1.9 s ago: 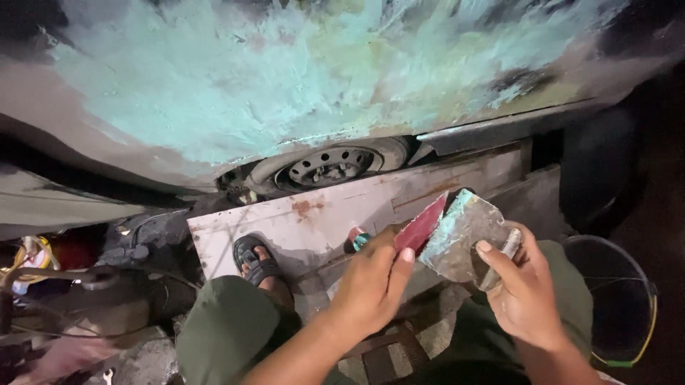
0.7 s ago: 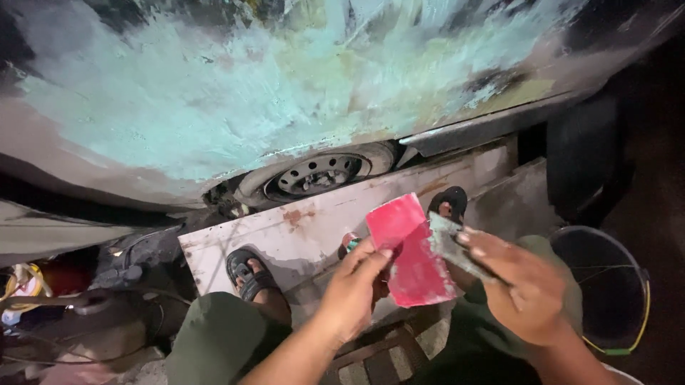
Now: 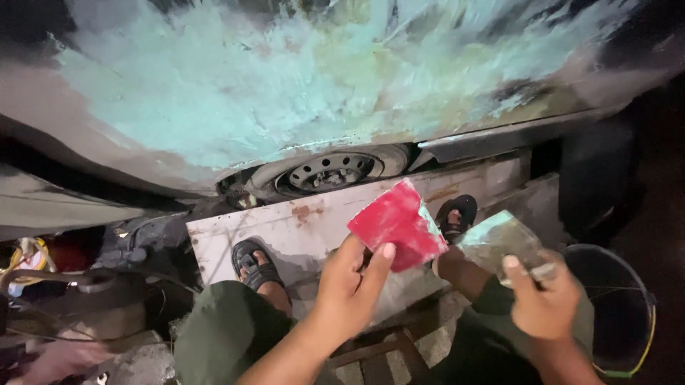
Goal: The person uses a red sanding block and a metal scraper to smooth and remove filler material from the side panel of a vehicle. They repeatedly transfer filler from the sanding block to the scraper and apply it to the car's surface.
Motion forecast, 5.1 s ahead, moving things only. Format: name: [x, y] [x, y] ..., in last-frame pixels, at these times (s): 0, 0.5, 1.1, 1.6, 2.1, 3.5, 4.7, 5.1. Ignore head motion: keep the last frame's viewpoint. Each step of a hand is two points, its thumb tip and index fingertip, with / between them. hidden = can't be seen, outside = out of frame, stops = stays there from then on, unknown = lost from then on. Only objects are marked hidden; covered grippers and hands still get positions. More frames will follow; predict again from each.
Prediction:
red plastic spreader: [398, 226] [429, 240] [430, 243] [432, 238] [404, 228] [433, 210] [443, 212] [586, 121]
metal scraper: [501, 246] [476, 241] [471, 238] [494, 225] [582, 186] [644, 58] [592, 177] [587, 200]
left hand: [387, 248]/[394, 226] [411, 271]/[403, 270] [413, 268]/[412, 263] [411, 269]/[420, 241] [393, 239]/[398, 230] [422, 216]/[425, 211] [436, 220]/[439, 221] [586, 121]/[578, 123]
right hand: [509, 262]/[516, 250] [491, 251]/[499, 253] [483, 244]/[487, 240] [507, 236]/[503, 218] [593, 200]/[592, 213] [642, 66]/[645, 64] [589, 184]/[591, 182] [585, 203]/[586, 206]

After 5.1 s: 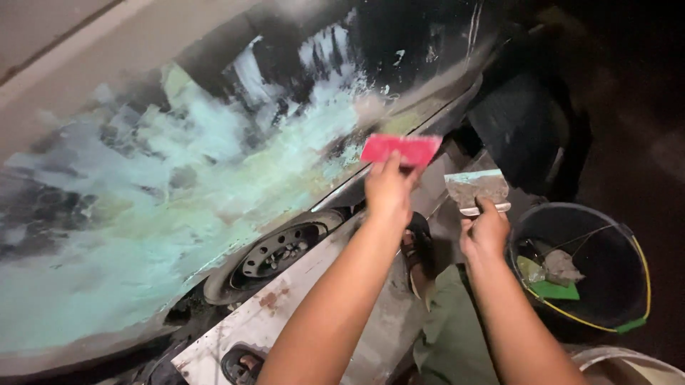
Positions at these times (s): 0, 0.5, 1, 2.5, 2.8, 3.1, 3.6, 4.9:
red plastic spreader: [400, 151] [395, 76] [437, 112] [419, 109] [427, 78] [439, 28] [290, 274] outside
metal scraper: [477, 191] [462, 190] [465, 190] [471, 188] [470, 190] [475, 191] [411, 212] [344, 325]
left hand: [397, 153]/[399, 153] [388, 72]/[390, 91] [413, 131]/[433, 102] [405, 115]/[405, 120] [398, 95]/[404, 98] [426, 33]/[415, 40] [276, 272]/[282, 263] outside
right hand: [475, 196]/[481, 195] [462, 193]/[467, 191] [467, 194]/[471, 191] [476, 195]/[480, 192] [478, 197]/[481, 194] [480, 198]/[482, 195] [424, 226]/[422, 225] [367, 354]/[348, 334]

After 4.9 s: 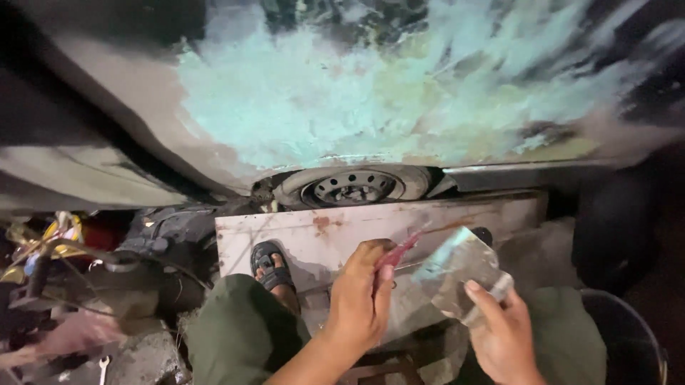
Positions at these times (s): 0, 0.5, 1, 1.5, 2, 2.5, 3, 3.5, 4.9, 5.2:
red plastic spreader: [400, 250] [441, 264] [398, 261] [282, 198] [296, 147] [300, 151] [294, 161] [293, 162] [273, 157] [289, 157]
metal scraper: [463, 275] [474, 250] [488, 253] [430, 222] [380, 131] [364, 57] [364, 3] hidden [356, 118] [334, 61]
left hand: [386, 266]/[397, 249] [404, 286]/[441, 264] [383, 266]/[397, 239] [269, 205]/[264, 190] [283, 156]/[280, 154] [291, 158]/[290, 155] [285, 169]/[287, 166] [281, 170]/[284, 163] [260, 162]/[260, 155] [278, 166]/[279, 162]
right hand: [472, 310]/[469, 284] [473, 262]/[480, 266] [499, 264]/[501, 266] [439, 229]/[444, 225] [398, 131]/[398, 135] [389, 54]/[381, 63] outside outside [373, 130]/[358, 114] [364, 61]/[374, 68]

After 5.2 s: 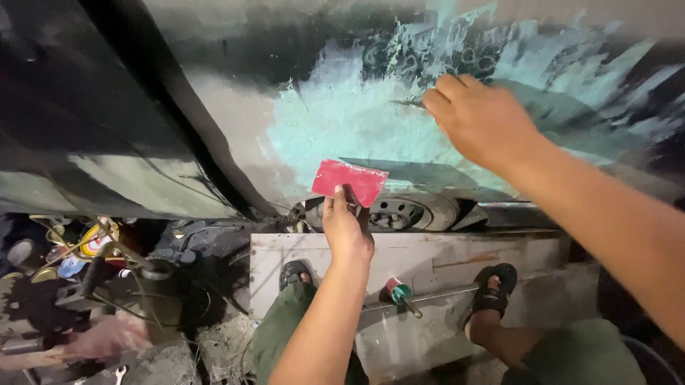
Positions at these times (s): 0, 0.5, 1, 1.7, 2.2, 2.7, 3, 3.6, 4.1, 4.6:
red plastic spreader: [349, 182] [349, 183] [351, 187] [351, 184] [355, 184] [360, 187] [356, 189] [364, 187] stops
metal scraper: [412, 104] [429, 71] [482, 71] [448, 124] [423, 147] [436, 86] [479, 39] [481, 88] [447, 161] [425, 98]
left hand: [341, 189]/[338, 186] [338, 190]/[341, 185] [340, 193]/[344, 196] [338, 190]/[337, 185] [342, 191]/[341, 185] [347, 193]/[352, 188] stops
right hand: [439, 105]/[448, 111] [469, 72]/[469, 66] [480, 111]/[453, 77] [426, 143]/[417, 124] [439, 162]/[428, 145] [467, 80]/[474, 87] [513, 40]/[529, 28] [470, 97]/[452, 88] [444, 172]/[428, 161] [438, 112]/[430, 103]

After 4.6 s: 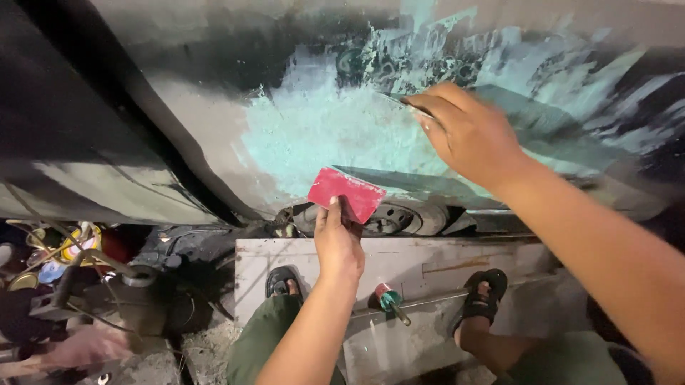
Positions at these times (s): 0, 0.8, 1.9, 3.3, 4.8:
red plastic spreader: [346, 194] [351, 194] [389, 135] [403, 115] [434, 63]
metal scraper: [407, 103] [428, 95] [459, 283] [465, 284] [470, 287]
left hand: [334, 200]/[332, 194] [336, 201]/[340, 194] [387, 130]/[388, 135] [389, 125]/[411, 103] [377, 73]/[420, 66]
right hand: [420, 118]/[412, 108] [435, 109]/[416, 94] [473, 307]/[457, 280] [469, 294]/[461, 278] [479, 295]/[472, 288]

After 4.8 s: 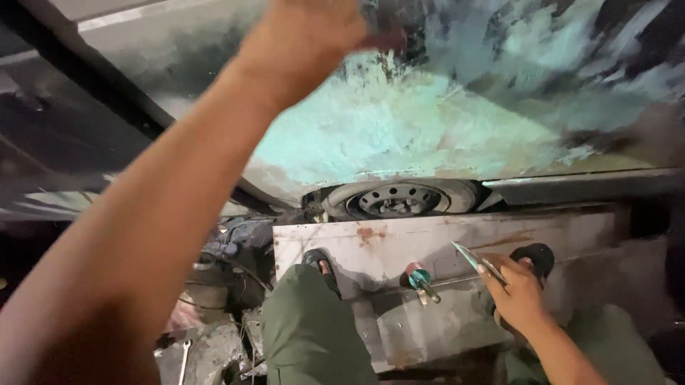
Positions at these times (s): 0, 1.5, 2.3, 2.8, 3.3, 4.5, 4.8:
red plastic spreader: [377, 42] [363, 170] [355, 94] [363, 33] hidden hidden [362, 167]
metal scraper: [477, 262] [481, 258] [484, 267] [481, 269] [490, 268] stops
left hand: [323, 63]/[363, 48] [353, 172]/[361, 175] [334, 93]/[351, 99] [339, 38]/[320, 31] unknown
right hand: [484, 270]/[481, 263] [491, 269]/[509, 286] [493, 276]/[486, 261] [486, 275]/[503, 288] [497, 275]/[489, 265] [498, 274]/[496, 271] [497, 271]/[495, 273]

